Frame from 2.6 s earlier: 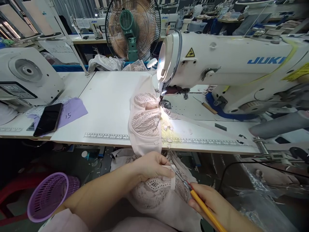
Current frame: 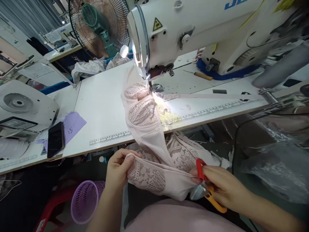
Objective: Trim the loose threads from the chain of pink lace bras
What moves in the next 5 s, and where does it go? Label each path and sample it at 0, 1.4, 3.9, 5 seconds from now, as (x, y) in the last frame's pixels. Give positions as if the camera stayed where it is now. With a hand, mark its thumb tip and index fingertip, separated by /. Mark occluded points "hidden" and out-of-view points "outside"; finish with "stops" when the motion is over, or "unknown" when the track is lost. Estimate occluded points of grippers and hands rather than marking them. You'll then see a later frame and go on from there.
orange and red handled scissors: (207, 187) (210, 169) hidden (211, 168)
pink lace bra: (159, 179) (161, 176) (169, 180) (196, 177)
left hand: (135, 154)/(134, 158) (131, 143)/(128, 148) (152, 167)/(152, 168) (198, 164)/(200, 164)
right hand: (201, 178)/(200, 185) (196, 164)/(205, 171) unknown

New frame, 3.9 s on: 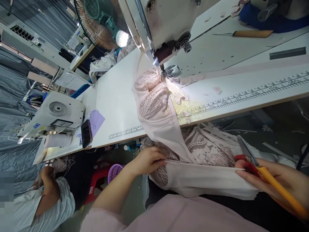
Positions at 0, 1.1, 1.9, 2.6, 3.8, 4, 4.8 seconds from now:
orange and red handled scissors: hidden (253, 172) (284, 169) (261, 183) (258, 180) (270, 177) (276, 186)
pink lace bra: (188, 177) (226, 181) (235, 178) (224, 175) (225, 173) (226, 172) (217, 174)
left hand: (167, 163)/(168, 163) (229, 165)/(232, 165) (238, 168)/(238, 175) (220, 157)/(214, 161) (217, 156)/(211, 159) (218, 155)/(210, 159) (210, 149)/(205, 153)

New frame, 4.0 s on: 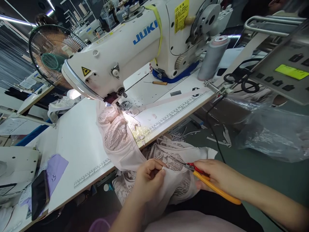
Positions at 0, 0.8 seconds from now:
orange and red handled scissors: (198, 173) (199, 180)
pink lace bra: (173, 182) (169, 188)
left hand: (165, 170)/(163, 175) (160, 166)/(159, 171)
right hand: (188, 182)/(206, 177) (187, 175)/(204, 178)

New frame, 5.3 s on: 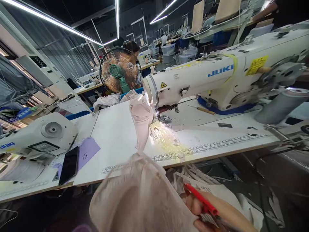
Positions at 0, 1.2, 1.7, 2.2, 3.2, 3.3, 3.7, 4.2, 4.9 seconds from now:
orange and red handled scissors: hidden hidden hidden (203, 213) (202, 198) (201, 199) (192, 202) (205, 217) outside
pink lace bra: hidden hidden hidden outside outside outside outside (209, 222) (202, 219)

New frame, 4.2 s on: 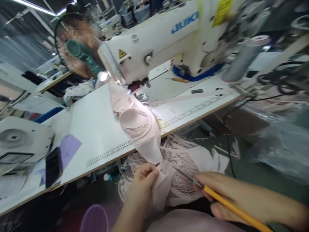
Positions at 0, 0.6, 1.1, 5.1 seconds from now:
orange and red handled scissors: (174, 178) (189, 189) (189, 187) hidden
pink lace bra: (176, 180) (171, 180) (171, 179) (167, 199)
left hand: (159, 170)/(156, 177) (156, 171)/(155, 179) (155, 171)/(155, 176) (150, 179)/(149, 164)

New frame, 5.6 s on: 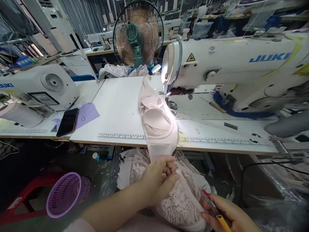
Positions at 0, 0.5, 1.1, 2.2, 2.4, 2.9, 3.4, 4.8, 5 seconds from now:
orange and red handled scissors: hidden (216, 216) (199, 206) (214, 179) (203, 170) (198, 167) (194, 190) hidden (209, 214)
pink lace bra: (181, 200) (178, 202) (166, 189) (172, 195) (173, 198) (171, 199) (166, 187) (163, 184) (161, 193)
left hand: (175, 178)/(177, 163) (173, 175)/(171, 178) (153, 155)/(151, 156) (178, 172)/(174, 174) (182, 176)/(176, 178) (181, 172)/(176, 175) (163, 155)/(158, 156) (144, 150)/(139, 151) (161, 160)/(155, 163)

